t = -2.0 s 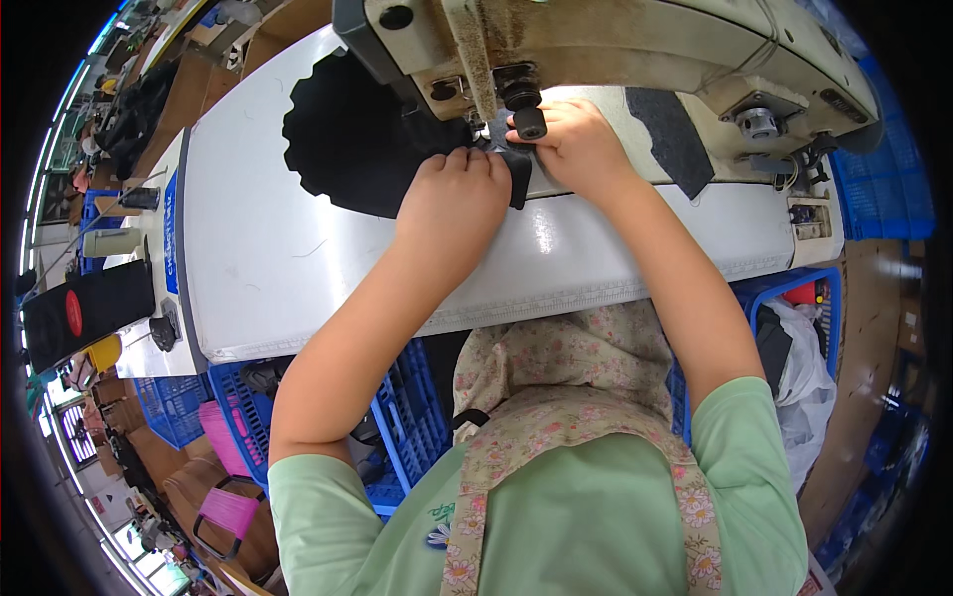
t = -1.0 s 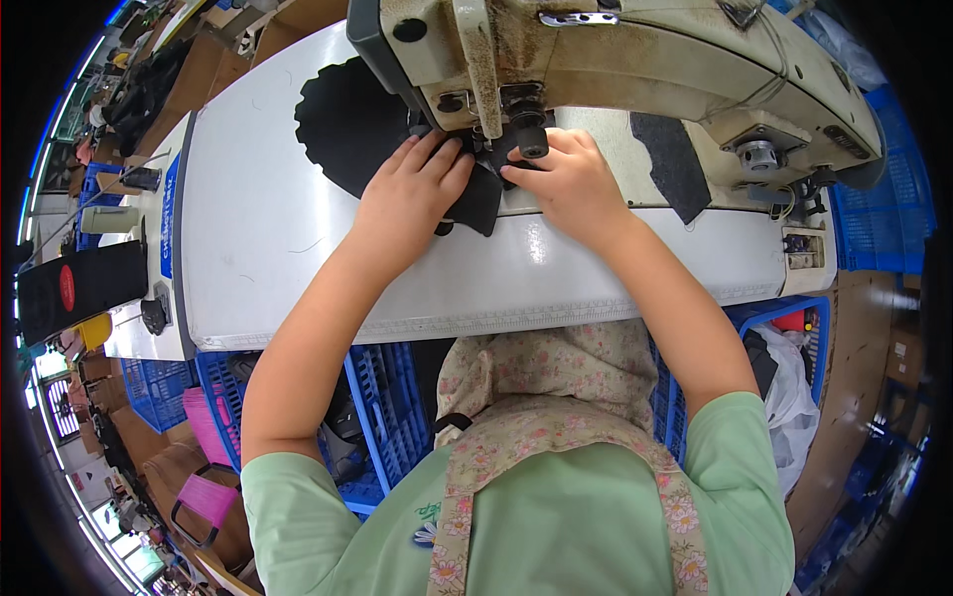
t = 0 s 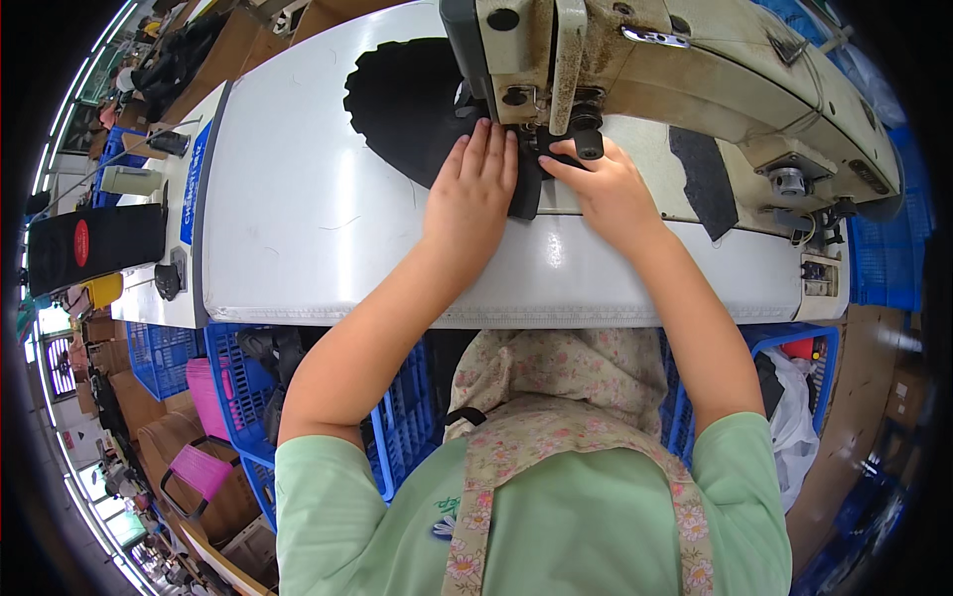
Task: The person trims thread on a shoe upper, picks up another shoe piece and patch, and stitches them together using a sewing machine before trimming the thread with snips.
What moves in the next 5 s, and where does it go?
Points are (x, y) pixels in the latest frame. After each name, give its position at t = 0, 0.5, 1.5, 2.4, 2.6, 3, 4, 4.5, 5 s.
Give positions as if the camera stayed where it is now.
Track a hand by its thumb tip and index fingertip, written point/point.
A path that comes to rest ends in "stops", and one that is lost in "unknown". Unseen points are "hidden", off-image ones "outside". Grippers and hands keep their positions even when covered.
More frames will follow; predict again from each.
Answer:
black leather shoe upper: (420, 116) (397, 109) (402, 116) (393, 101) (389, 97) (409, 145) (406, 133) (400, 121) (403, 121)
left hand: (494, 186)/(505, 135) (474, 199)/(501, 160) (476, 186)/(504, 153) (484, 163)/(491, 145) (496, 172)/(498, 164) (518, 203)/(513, 180) (494, 198)/(503, 189) (488, 179)/(501, 173) (496, 177)/(502, 172)
right hand: (576, 181)/(545, 163) (575, 181)/(545, 164) (573, 177)/(548, 165) (574, 164)/(536, 146) (570, 164)/(541, 148) (545, 199)/(534, 165) (563, 173)/(541, 166) (569, 161)/(549, 154) (572, 159)/(550, 151)

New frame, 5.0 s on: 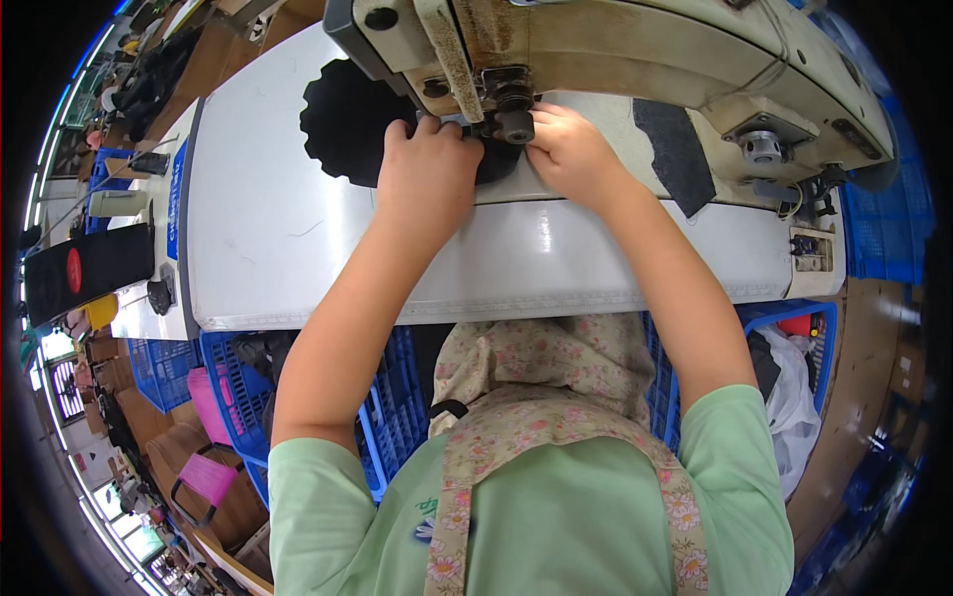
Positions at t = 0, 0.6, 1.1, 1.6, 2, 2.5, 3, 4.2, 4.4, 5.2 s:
black leather shoe upper: (357, 122) (375, 115) (365, 116) (368, 117) (415, 122) (524, 141) (515, 147) (520, 136) stops
left hand: (455, 168)/(461, 162) (470, 189)/(487, 161) (459, 199)/(476, 171) (463, 190)/(479, 164) (447, 190)/(447, 172) (457, 171)/(461, 142) (459, 166)/(464, 138) (453, 159)/(463, 141) stops
right hand: (533, 143)/(509, 137) (559, 95)/(535, 84) (542, 112)/(522, 99) (522, 85)/(506, 59) (564, 164)/(545, 148) (559, 188)/(519, 127) (566, 185)/(523, 122) (554, 179)/(524, 143) (551, 176)/(523, 140) (670, 251)/(651, 230)

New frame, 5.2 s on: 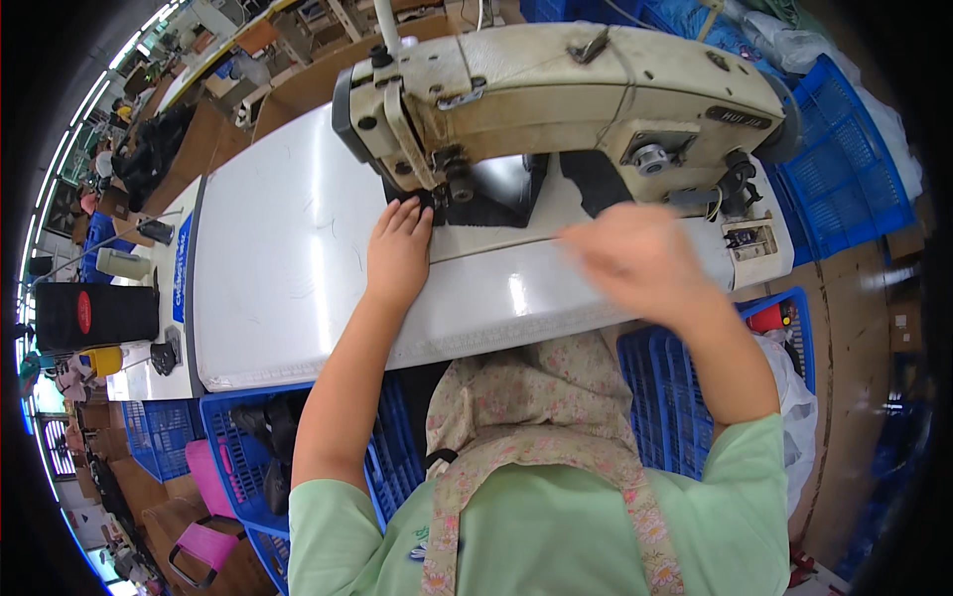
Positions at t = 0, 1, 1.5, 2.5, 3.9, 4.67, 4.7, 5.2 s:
dark thread snips: (743, 237) (743, 237) (743, 237) (743, 237) (743, 237) (734, 239) (720, 249) (527, 368)
thin dark sewing thread: hidden (357, 127) (331, 123) (445, 272) hidden hidden hidden (462, 309)
left hand: (422, 232)/(427, 209) (374, 117)/(364, 117) (303, 110)/(309, 118) (457, 332)/(453, 327) (450, 310)/(447, 312) (435, 327)/(441, 349) (434, 324)/(439, 349) (462, 348)/(472, 371)
right hand: (592, 259)/(571, 245) (770, 251)/(768, 237) (775, 275)/(774, 261) (435, 189)/(419, 216) (542, 261)/(536, 262) (726, 241)/(730, 235) (719, 241)/(722, 236) (525, 381)/(523, 372)

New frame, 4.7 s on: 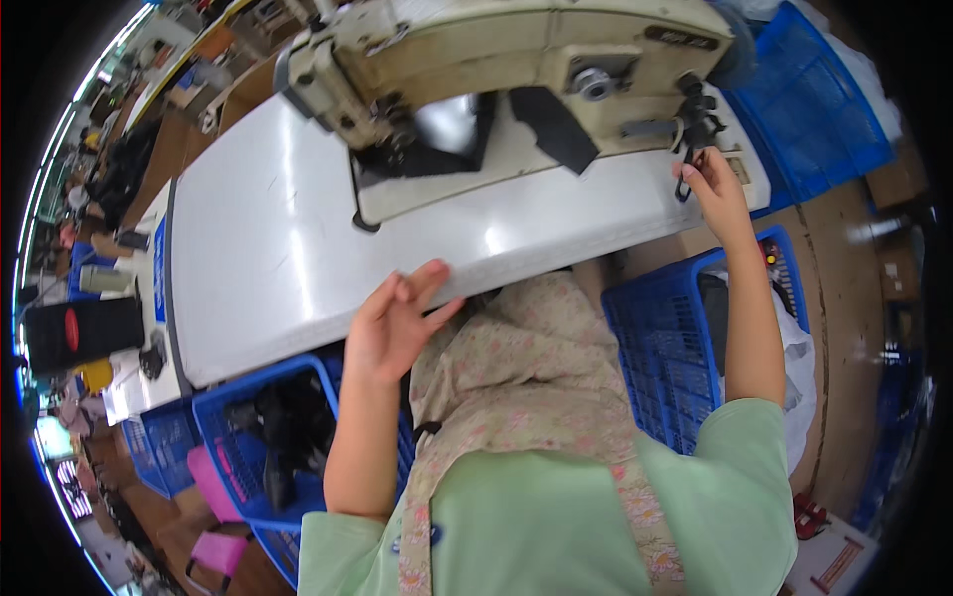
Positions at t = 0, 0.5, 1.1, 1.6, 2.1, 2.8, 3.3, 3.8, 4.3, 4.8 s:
dark thread snips: (685, 179) (492, 314) (505, 348) (679, 167) (712, 160) (505, 307) (481, 310) (482, 306) (623, 219) (711, 166)
thin dark sewing thread: hidden (419, 260) (425, 260) (427, 259) (429, 258) (436, 255) (443, 256) (449, 259) (448, 263) (446, 268)
left hand: (393, 278)/(399, 301) (425, 300)/(436, 321) (429, 297)/(442, 319) (428, 298)/(448, 308) (435, 290)/(454, 302) (447, 290)/(472, 291) (456, 291)/(477, 288) (457, 291)/(477, 289) (445, 300)/(463, 303) (465, 297)/(482, 302)
right hand: (682, 170)/(686, 165) (493, 326)/(492, 320) (512, 363)/(500, 345) (672, 180)/(672, 160) (705, 160)/(697, 149) (517, 325)/(502, 309) (492, 323)/(494, 327) (497, 330)/(499, 330) (702, 170)/(696, 159) (592, 220)/(566, 214)

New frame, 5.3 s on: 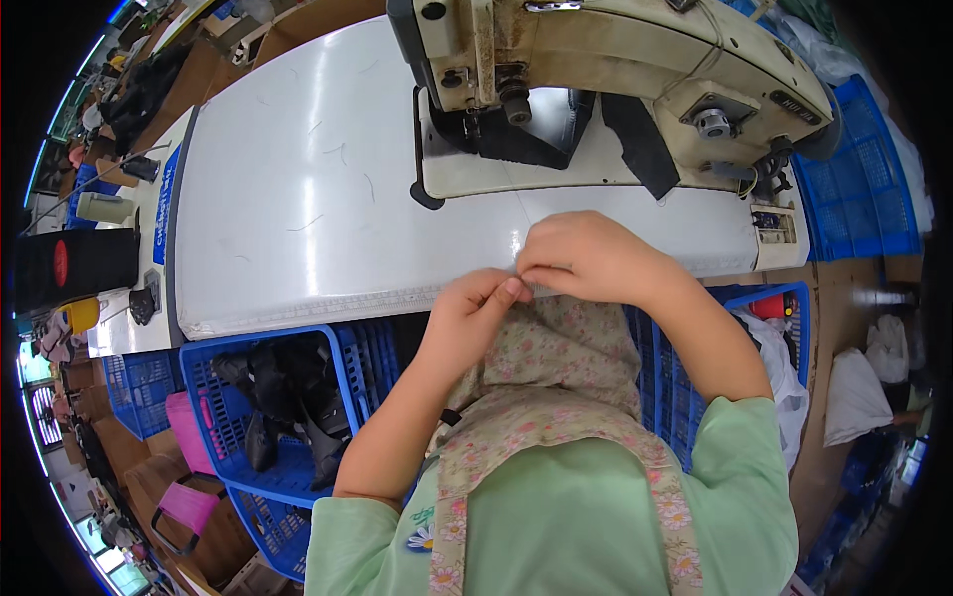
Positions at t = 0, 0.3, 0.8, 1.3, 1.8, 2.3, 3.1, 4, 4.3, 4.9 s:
thin dark sewing thread: (517, 274) (486, 157) (518, 224) (520, 203) (497, 174) (517, 183) (503, 195) (480, 129) (477, 126) (479, 120)
gray sewing machine handwheel: (825, 134) (825, 134) (825, 134) (813, 123) (807, 117) (826, 128) (823, 137) hidden hidden hidden
left hand: (514, 284)/(521, 293) (447, 165)/(445, 159) (528, 214)/(541, 203) (509, 213)/(511, 204) (493, 187)/(494, 182) (512, 194)/(513, 186) (497, 208)/(495, 193) (446, 125)/(456, 114) (445, 127)/(459, 111) (458, 124)/(462, 110)
right hand: (535, 279)/(532, 270) (523, 178)/(529, 173) (528, 234)/(528, 221) (833, 140)/(809, 130) (808, 67)/(810, 90) (818, 57)/(829, 72) (513, 205)/(503, 189) (486, 134)/(491, 132) (479, 130)/(485, 129) (483, 123)/(487, 124)

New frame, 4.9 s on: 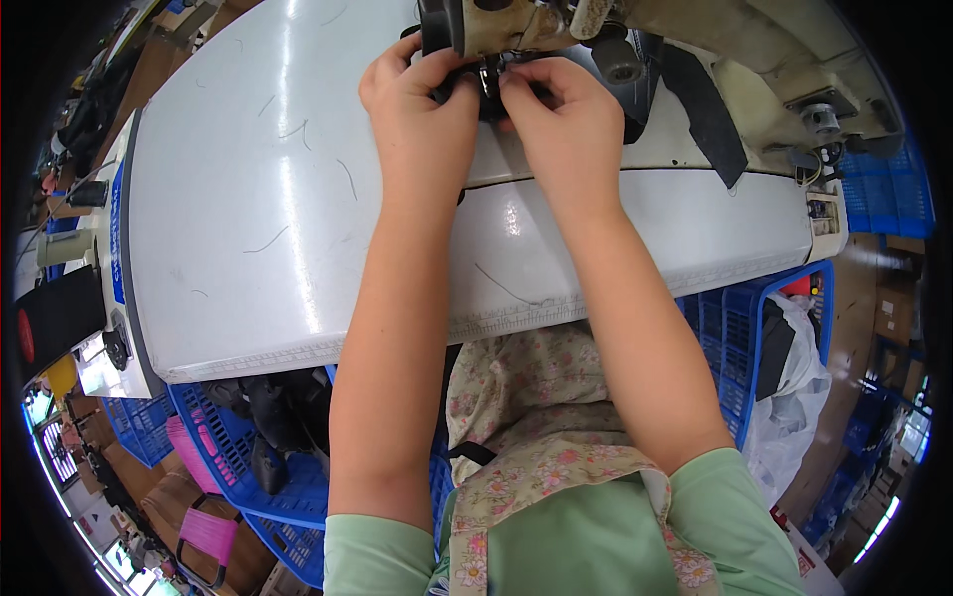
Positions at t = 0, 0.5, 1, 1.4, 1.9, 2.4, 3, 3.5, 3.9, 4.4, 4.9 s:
thin dark sewing thread: (499, 73) (502, 72) (498, 68) (490, 70) (488, 113) (500, 130) (492, 92) (493, 92) (494, 91) (492, 90) (493, 81)
left hand: (467, 80)/(470, 60) (468, 83)/(471, 61) (478, 80)/(472, 61) (475, 78)/(469, 68) (476, 123)/(476, 106) (477, 138)/(486, 116) (455, 90)/(460, 65) (451, 98)/(460, 70) (453, 97)/(461, 68) (453, 98)/(460, 65) (474, 89)/(483, 69)
right hand: (506, 77)/(509, 80) (510, 77)/(514, 71) (506, 76)/(509, 68) (508, 81)/(510, 75) (518, 128)/(504, 97) (508, 148)/(515, 135) (502, 95)/(512, 105) (503, 100)/(515, 108) (503, 97)/(512, 107) (501, 94)/(510, 102) (505, 87)/(514, 99)

